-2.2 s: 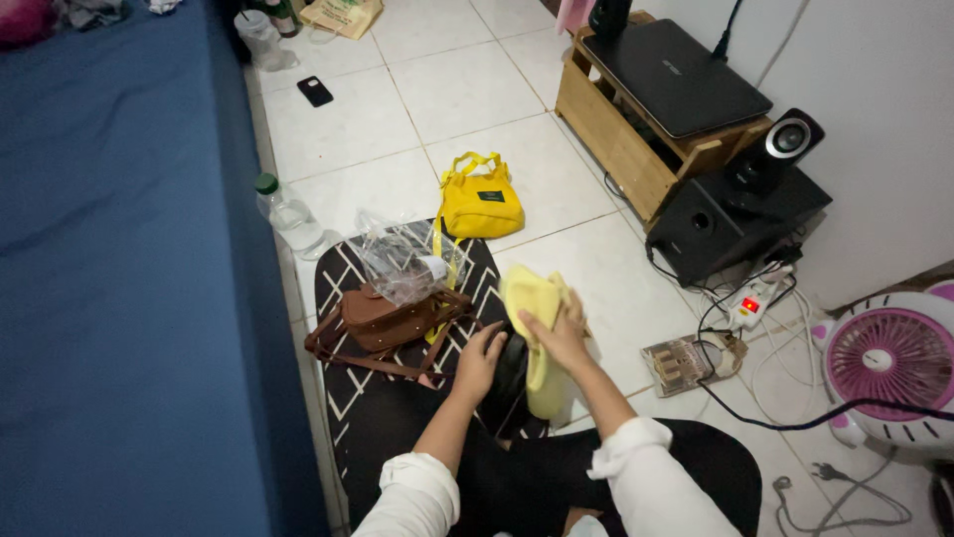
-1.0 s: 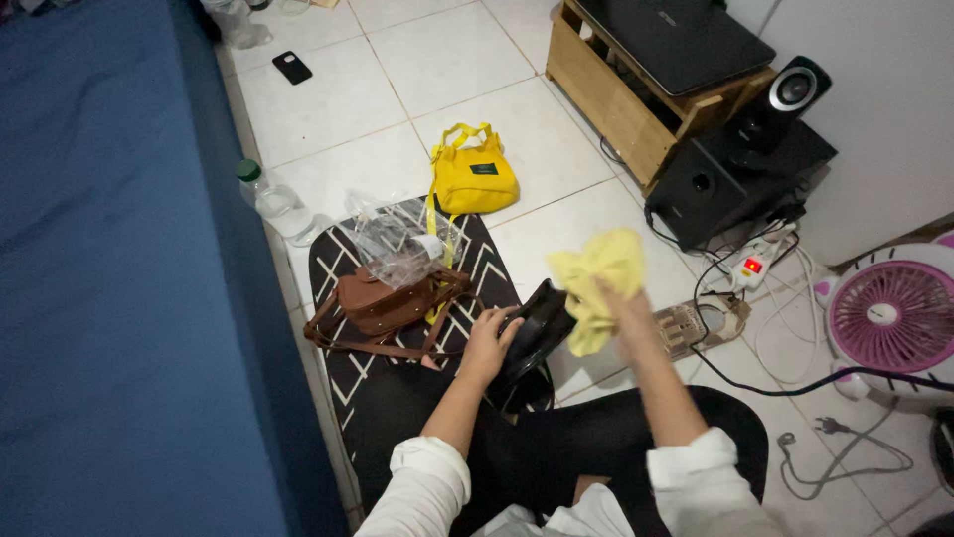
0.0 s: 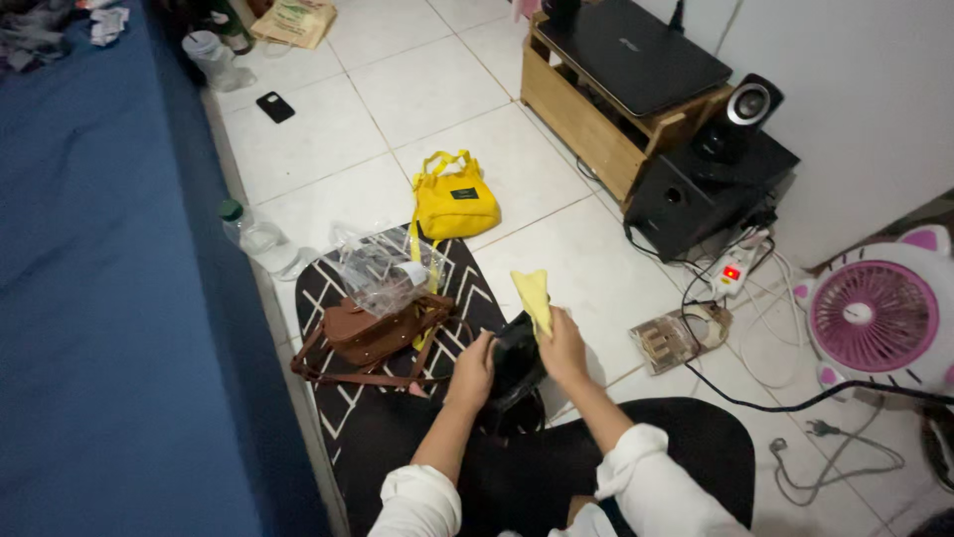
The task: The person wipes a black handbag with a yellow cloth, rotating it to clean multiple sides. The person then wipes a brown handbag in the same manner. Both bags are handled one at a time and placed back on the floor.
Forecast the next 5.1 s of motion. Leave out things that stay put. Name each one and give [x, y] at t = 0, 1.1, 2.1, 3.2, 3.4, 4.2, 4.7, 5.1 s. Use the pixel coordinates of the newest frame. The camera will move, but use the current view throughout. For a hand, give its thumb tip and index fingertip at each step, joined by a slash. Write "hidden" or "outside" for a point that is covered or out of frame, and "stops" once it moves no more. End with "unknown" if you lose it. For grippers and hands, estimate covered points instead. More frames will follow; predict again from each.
black glossy handbag: [514, 365] [512, 304] [480, 278] [433, 261] [439, 259] [485, 245] [486, 271] [494, 308]
yellow cloth: [532, 298] [467, 356] [476, 360] [588, 348] [617, 331] [533, 274] [551, 293] [541, 266]
left hand: [494, 343]/[493, 334] [452, 317]/[472, 314] [419, 300]/[439, 299] [395, 301]/[406, 278] [393, 298]/[403, 281] [459, 272]/[454, 265] [448, 294]/[441, 261] [485, 281]/[492, 274]
right hand: [542, 324]/[547, 307] [499, 391]/[483, 369] [522, 374]/[496, 343] [598, 326]/[587, 316] [636, 308]/[623, 294] [508, 295]/[530, 272] [526, 296]/[532, 290] [521, 299]/[535, 286]

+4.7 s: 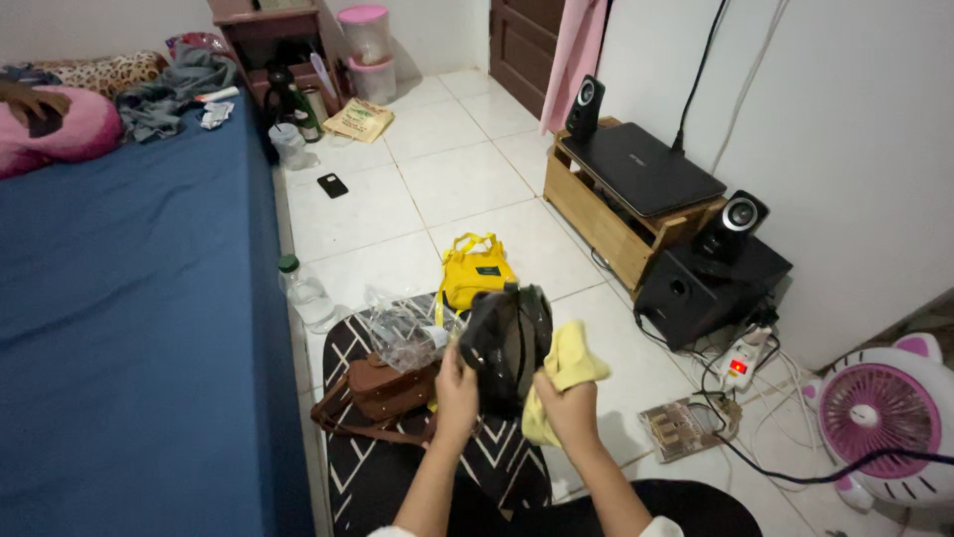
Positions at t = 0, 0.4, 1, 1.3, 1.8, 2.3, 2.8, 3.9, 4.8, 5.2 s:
black glossy handbag: [505, 346] [510, 381] [536, 413] [540, 429] [548, 438] [533, 421] [556, 461] [539, 402] [573, 398] [568, 399]
yellow cloth: [563, 373] [555, 347] [560, 346] [567, 362] [530, 451] hidden hidden hidden hidden hidden
left hand: [470, 364]/[466, 333] [504, 355]/[511, 349] [510, 427]/[511, 380] [512, 446]/[512, 406] [521, 439]/[530, 425] [561, 455]/[569, 452] [537, 438]/[542, 421] [498, 380]/[510, 392] [527, 367]/[523, 365] [523, 372]/[519, 369]
right hand: [540, 373]/[546, 369] [536, 376]/[549, 365] [551, 374]/[568, 356] [560, 376]/[567, 364] [543, 464]/[538, 447] [524, 439]/[518, 411] [534, 448]/[531, 444] [616, 355]/[578, 355] [607, 365]/[588, 354] [574, 382]/[564, 368]

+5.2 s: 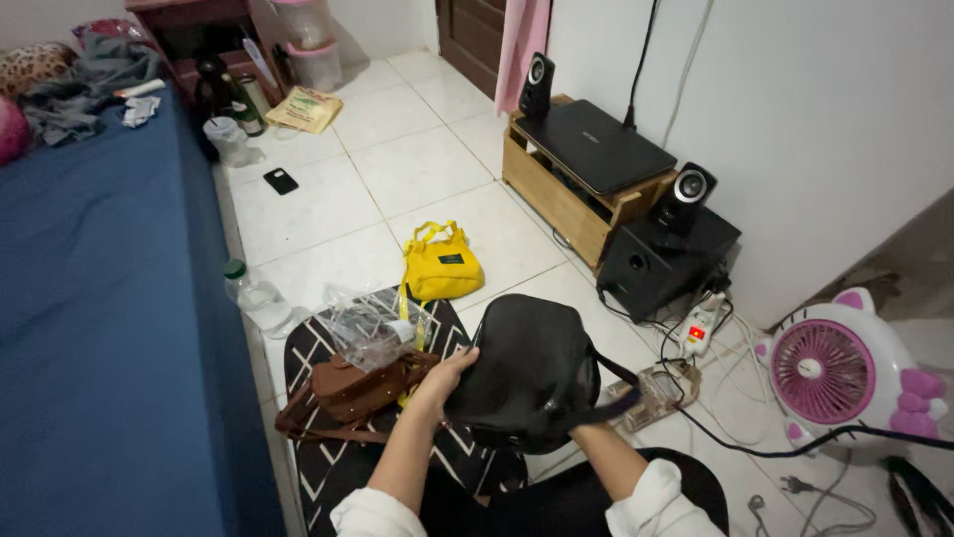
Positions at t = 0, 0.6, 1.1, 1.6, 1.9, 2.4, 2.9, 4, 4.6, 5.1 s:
black glossy handbag: [525, 370] [511, 367] [527, 350] [533, 391] [532, 380] [532, 383] [520, 383] [508, 374] [511, 375] [521, 388]
yellow cloth: hidden hidden hidden hidden hidden hidden [544, 394] [516, 382] hidden hidden
left hand: [478, 348]/[477, 346] [462, 352]/[459, 370] [465, 345]/[464, 326] [475, 324]/[497, 340] [494, 353]/[487, 321] [469, 346]/[477, 325] [457, 329]/[468, 322] [419, 324]/[445, 324] [429, 322]/[456, 325] [470, 318]/[475, 315]
right hand: [527, 353]/[517, 340] [532, 402]/[527, 379] [537, 378]/[533, 349] [536, 352]/[537, 337] [530, 332]/[512, 323] [563, 336]/[540, 329] [534, 369]/[510, 368] [533, 393]/[526, 390] [505, 404]/[492, 391] [508, 396]/[498, 396]

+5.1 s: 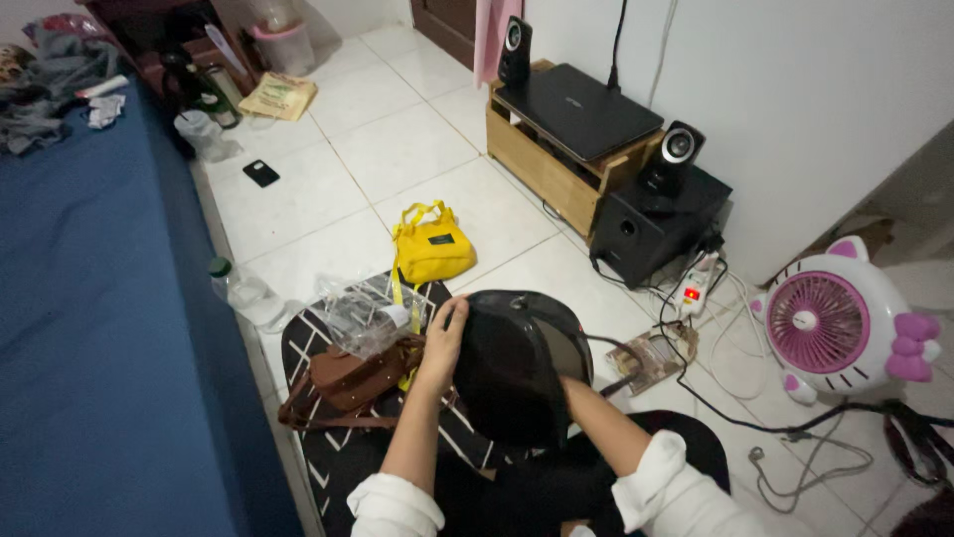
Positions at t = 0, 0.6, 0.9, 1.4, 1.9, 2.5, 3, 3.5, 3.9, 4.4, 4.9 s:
black glossy handbag: [519, 367] [519, 369] [507, 373] [503, 372] [517, 366] [508, 373] [539, 312] [504, 277] [506, 287] [521, 324] [503, 328]
yellow cloth: hidden hidden [561, 391] [555, 373] [549, 352] [556, 420] [612, 357] [595, 355] [546, 363] [570, 401] [626, 304]
left hand: [463, 300]/[468, 297] [467, 298]/[463, 306] [449, 304]/[449, 312] [461, 302]/[465, 300] [463, 307]/[466, 293] [460, 302]/[465, 298] [457, 322]/[476, 317] [496, 338]/[454, 306] [507, 367]/[511, 337] [434, 322]/[449, 324] [436, 331]/[442, 317]
right hand: [506, 376]/[496, 376] [514, 364]/[509, 377] [540, 332]/[512, 347] [554, 331]/[518, 352] [549, 326]/[522, 330] [526, 433]/[540, 410] [596, 341]/[601, 325] [588, 329]/[593, 324] [540, 323]/[540, 313] [569, 342]/[550, 338] [648, 295]/[654, 283]

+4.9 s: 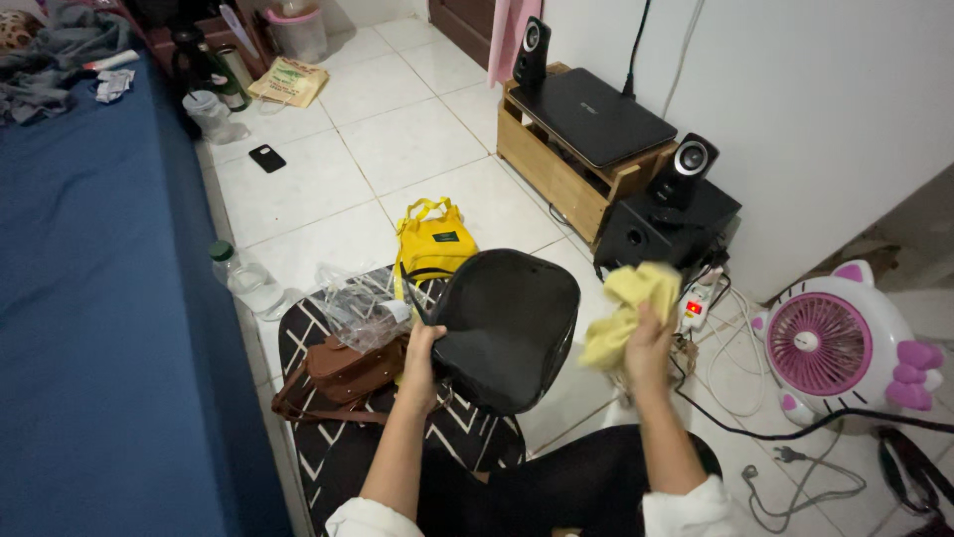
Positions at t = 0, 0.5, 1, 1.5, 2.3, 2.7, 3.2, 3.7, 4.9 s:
black glossy handbag: [504, 328] [522, 334] [502, 338] [499, 325] [516, 327] [520, 321] [506, 317] [479, 295] [506, 349]
yellow cloth: [628, 310] [491, 349] [600, 282] [520, 394] [581, 283] [487, 340] [647, 342] [635, 353] [553, 270]
left hand: [437, 328]/[443, 315] [449, 344]/[446, 338] [437, 343]/[439, 333] [443, 334]/[424, 307] [479, 380]/[479, 376] [464, 368]/[463, 360] [450, 359]/[441, 348] [454, 340]/[440, 321] [444, 341]/[473, 337]
right hand: [650, 302]/[656, 291] [502, 377]/[498, 357] [598, 271]/[613, 253] [535, 384]/[518, 376] [572, 296]/[588, 272] [485, 370]/[477, 340] [679, 337]/[664, 326] [666, 333]/[650, 324] [551, 281]/[562, 265]

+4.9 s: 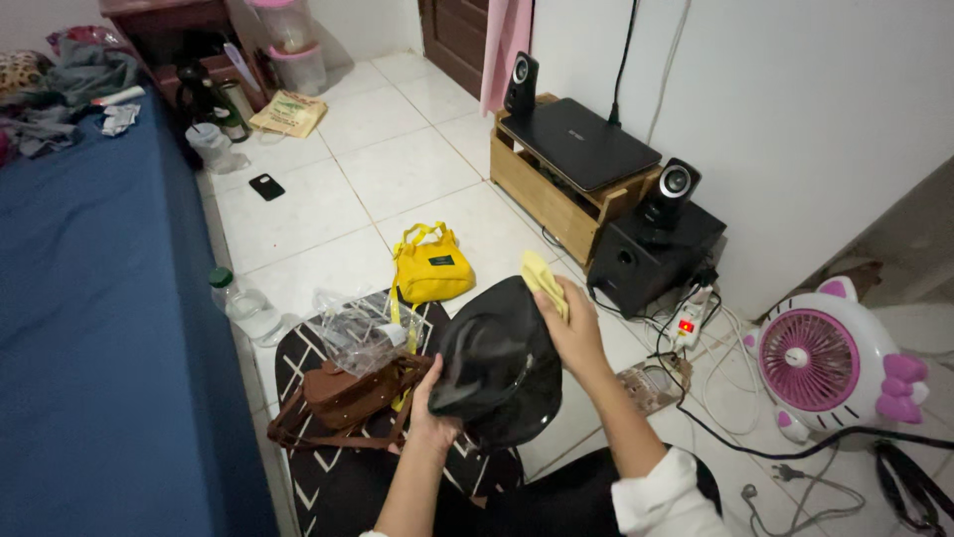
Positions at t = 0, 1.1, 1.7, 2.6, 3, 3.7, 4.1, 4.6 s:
black glossy handbag: [499, 362] [507, 356] [486, 375] [460, 409] [462, 398] [460, 388] [459, 398] [449, 378]
yellow cloth: [544, 283] [570, 355] [535, 383] [467, 367] [493, 426] [478, 399] [524, 406] [487, 378]
left hand: [438, 354]/[467, 350] [452, 326]/[472, 324] [482, 353]/[463, 350] [454, 365]/[454, 363] [448, 357]/[440, 364] [455, 351]/[445, 363] [436, 347]/[430, 358] [470, 410]/[443, 405]
right hand: [542, 295]/[553, 278] [541, 380]/[569, 356] [500, 402]/[533, 375] [468, 380]/[464, 366] [495, 442]/[493, 422] [487, 448]/[473, 411] [532, 387]/[540, 373] [486, 382]/[496, 349]

